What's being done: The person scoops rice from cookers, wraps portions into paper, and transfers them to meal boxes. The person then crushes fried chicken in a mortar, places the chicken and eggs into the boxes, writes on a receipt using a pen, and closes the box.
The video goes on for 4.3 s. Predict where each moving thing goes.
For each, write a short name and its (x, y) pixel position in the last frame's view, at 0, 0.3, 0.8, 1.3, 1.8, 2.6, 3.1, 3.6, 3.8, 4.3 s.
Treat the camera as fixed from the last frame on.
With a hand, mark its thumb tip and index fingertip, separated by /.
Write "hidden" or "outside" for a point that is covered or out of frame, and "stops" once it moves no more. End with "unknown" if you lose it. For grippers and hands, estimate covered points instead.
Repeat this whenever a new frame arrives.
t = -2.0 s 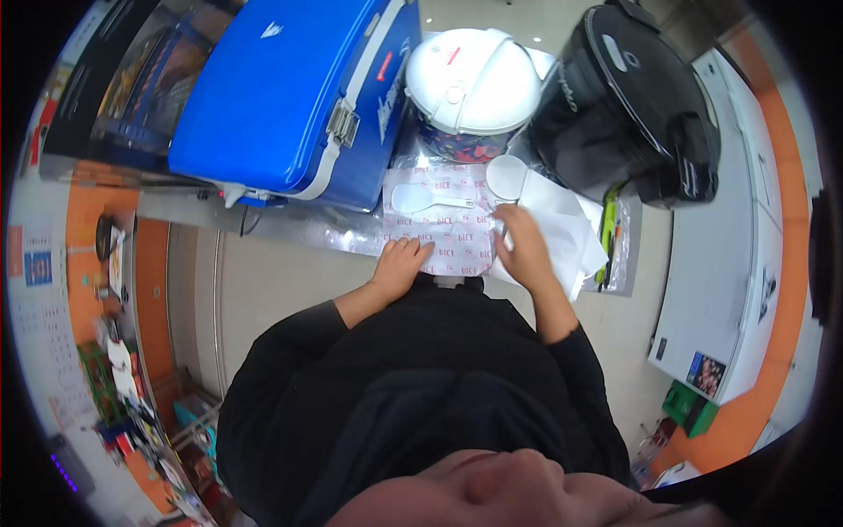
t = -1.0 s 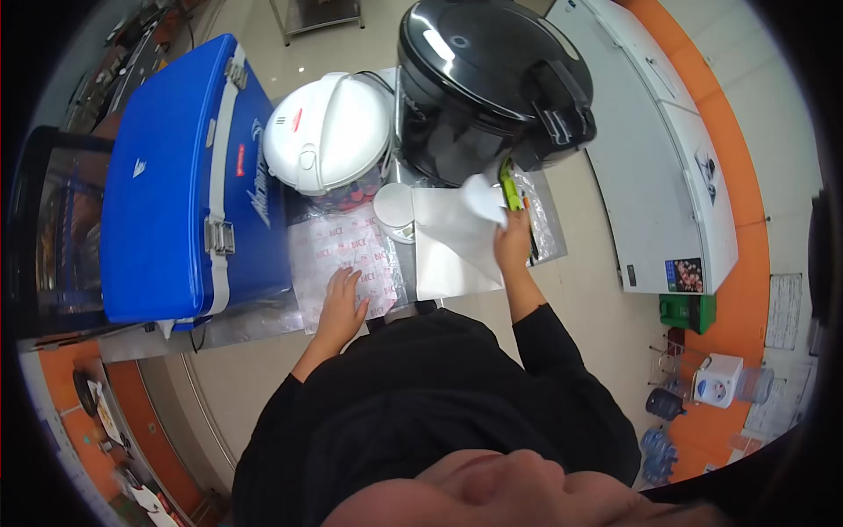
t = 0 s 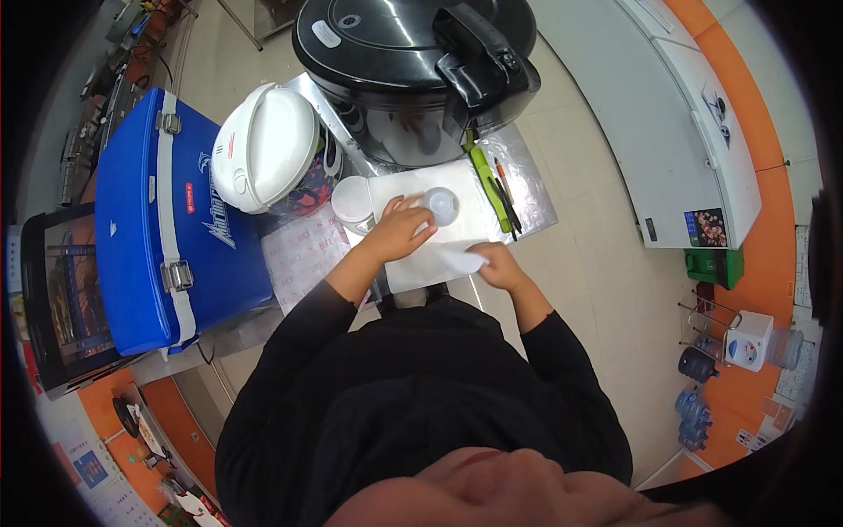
white rice paddle: (465, 261) (497, 194) (486, 193) (462, 224) (306, 194) (162, 72) (156, 26) (261, 130) (257, 146) (258, 162)
small pale blue bowl: (440, 206) (440, 206) (446, 208) (357, 230) (268, 278) (265, 293) (270, 272) (250, 241) (249, 239) (245, 245)
white rice cooker lid: (265, 146) (265, 146) (265, 146) (265, 146) (265, 146) (246, 77) (228, 49) (221, 61) stops
white paper sheet: (435, 237) (415, 229) stops
lime green knife: (489, 184) (489, 184) (480, 169) (438, 201) (440, 214) stops
left hand: (432, 228)/(432, 213) (429, 240)/(427, 206) (445, 230)/(450, 192) (357, 238)/(340, 219) (242, 287)/(277, 254) (252, 289)/(277, 273) (255, 271)/(280, 255) (238, 244)/(264, 229) (237, 243)/(262, 226) (233, 251)/(250, 235)
right hand: (475, 264)/(464, 257) (498, 215)/(515, 205) (494, 212)/(506, 206) (475, 238)/(479, 223) (341, 190)/(318, 180) (182, 69)/(199, 70) (174, 26)/outside (269, 118)/(278, 114) (261, 134)/(272, 127) (256, 162)/(270, 159)

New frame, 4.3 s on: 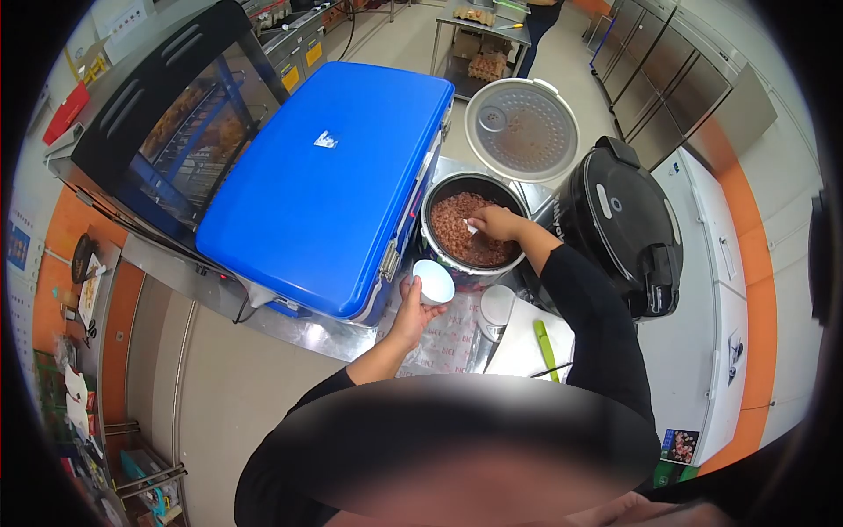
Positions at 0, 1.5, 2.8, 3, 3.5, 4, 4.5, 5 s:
white rice paddle: (472, 225) (472, 223) (498, 216) (495, 213) (518, 219) (463, 230) (463, 249) (504, 230)
small pale blue bowl: (432, 282) (427, 305) (458, 249) (480, 229) (464, 230) (426, 292) (429, 297) (465, 246)
round portion of red rice: hidden (427, 305) (460, 245) (480, 220) (464, 225) (426, 290) (429, 295) (468, 239)
left hand: (415, 276)/(424, 273) (404, 299)/(423, 294) (441, 236)/(445, 233) (458, 216)/(474, 217) (438, 218)/(468, 220) (393, 283)/(424, 278) (399, 289)/(426, 282) (445, 233)/(454, 230)
right hand: (469, 224)/(472, 228) (483, 221)/(485, 220) (511, 212)/(511, 217) (509, 239)/(512, 233) (531, 220)/(533, 219) (474, 232)/(475, 227) (464, 244)/(469, 246) (513, 240)/(518, 238)

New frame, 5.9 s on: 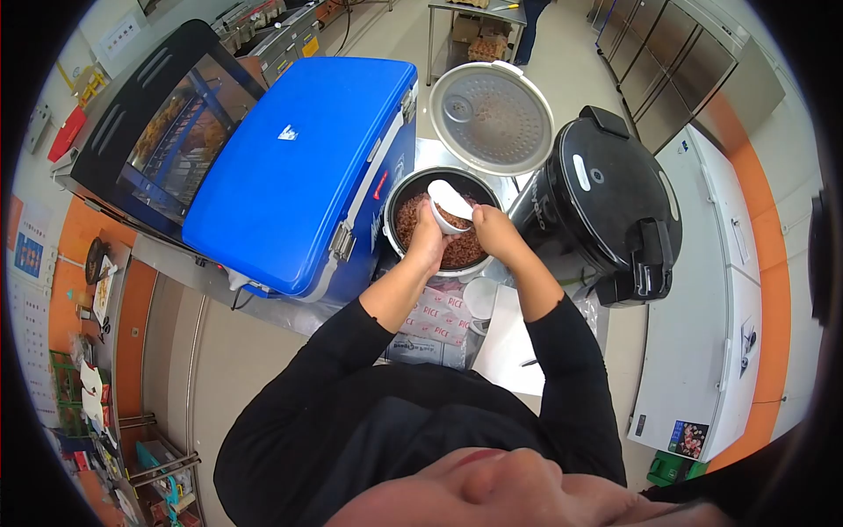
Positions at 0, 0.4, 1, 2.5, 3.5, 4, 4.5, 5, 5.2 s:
white rice paddle: (453, 200) (469, 214) (465, 191) (476, 226) stops
printed rice wrapping paper: (437, 315) (437, 315) (437, 315) (437, 315) (425, 313) (420, 342) (406, 350) stops
small pale blue bowl: (449, 217) (438, 199) (433, 194) (463, 205) (513, 327) (486, 319) (417, 333) (435, 326) (496, 298)
round portion of red rice: (453, 217) (441, 194) (435, 189) (465, 194) (514, 325) (486, 317) (448, 328) (415, 336) (415, 336)
left hand: (423, 200)/(447, 199) (414, 189)/(440, 191) (408, 185)/(431, 185) (431, 194)/(456, 196) (395, 313)/(366, 284) (381, 366)/(389, 364) (373, 364)/(379, 360) (371, 366)/(380, 356) (368, 372)/(385, 360)
right hand: (476, 205)/(475, 218) (495, 217)/(495, 241) (490, 198)/(485, 214) (482, 219)/(468, 198) (536, 343)/(518, 313) (511, 320)/(484, 306) (415, 348)/(407, 323) (426, 335)/(443, 310) (487, 301)/(510, 284)

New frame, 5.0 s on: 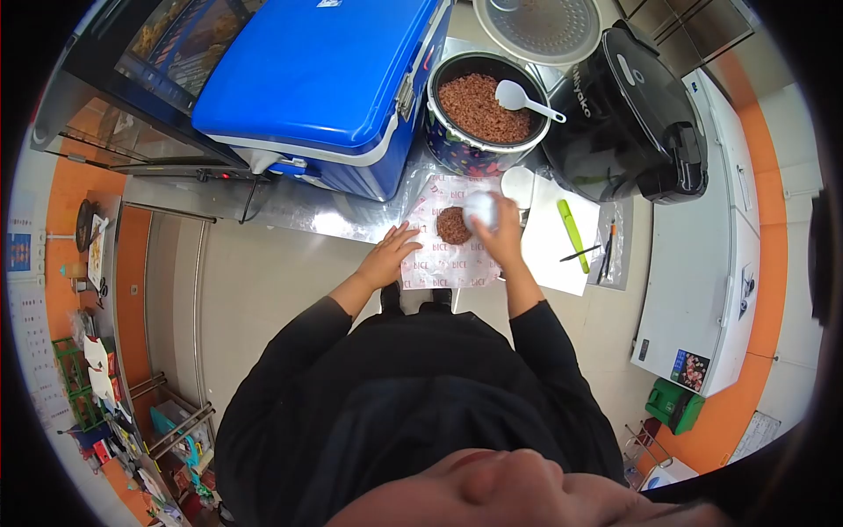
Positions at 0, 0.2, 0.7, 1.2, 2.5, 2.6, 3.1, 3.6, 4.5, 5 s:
printed rice wrapping paper: (450, 245) (451, 243) (452, 233) (447, 220) (421, 215) (422, 217) (437, 220) (439, 226) (446, 226) (448, 222)
small pale blue bowl: (481, 211) (539, 185) stops
left hand: (408, 262)/(419, 248) (405, 269)/(425, 252) (407, 264)/(428, 249) (397, 242)/(403, 234) (458, 260)/(455, 230) (458, 260)/(455, 230) (458, 260)/(456, 231) (448, 248)/(440, 222) (425, 240)/(429, 229) (423, 213)/(430, 191)
right hand: (472, 220)/(491, 193) (530, 187)/(553, 171) (490, 285)/(488, 249) (488, 255)/(491, 252) (436, 189)/(430, 179) (440, 190)/(435, 181) (462, 209)/(453, 199) (462, 231)/(446, 213) (469, 244)/(468, 234) (469, 221)/(468, 202)

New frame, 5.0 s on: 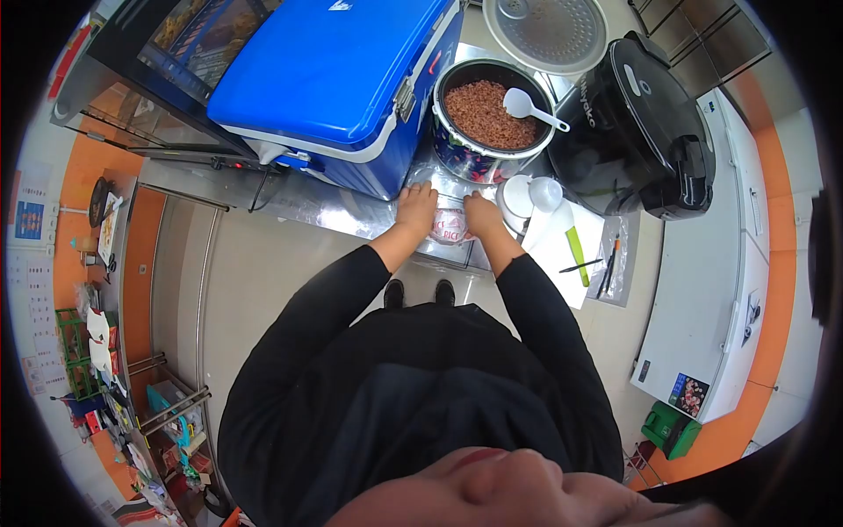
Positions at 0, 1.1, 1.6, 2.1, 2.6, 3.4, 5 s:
printed rice wrapping paper: (449, 225) (439, 221) (437, 217) (414, 224) (328, 304) (127, 335) hidden
left hand: (425, 215)/(432, 193) (426, 251)/(423, 227) (424, 230)/(419, 211) (414, 217)/(412, 214) (328, 299)/(342, 289) (190, 399)/(192, 400) (264, 392)/(264, 383)
right hand: (470, 226)/(470, 207) (438, 238)/(457, 213) (441, 209)/(437, 205) (417, 202)/(418, 209) (300, 289)/(309, 288) (118, 334)/(125, 331) (427, 444)/(424, 445)

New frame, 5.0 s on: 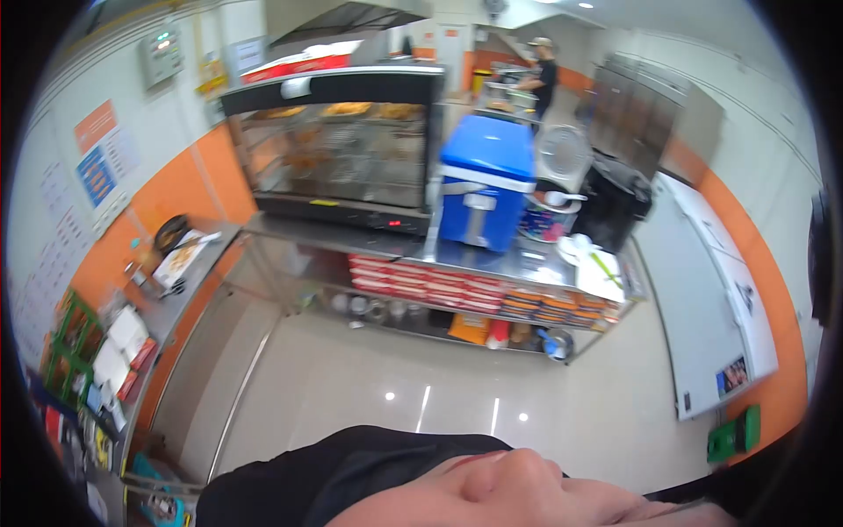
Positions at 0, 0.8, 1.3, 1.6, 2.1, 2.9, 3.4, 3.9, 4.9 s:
left hand: (373, 434)/(369, 430) (618, 373)/(614, 371) (689, 328)/(687, 330) (639, 279)/(635, 282) (633, 219)/(629, 224) (544, 174)/(542, 177) (491, 146)/(486, 149) (447, 137)/(442, 141) (416, 75)/(415, 76)
right hand: (547, 470)/(543, 474) (618, 496)/(614, 496) (679, 391)/(677, 394) (679, 315)/(678, 318) (659, 249)/(659, 251) (567, 170)/(566, 173) (532, 152)/(531, 155) (455, 96)/(454, 98) (417, 80)/(416, 79)

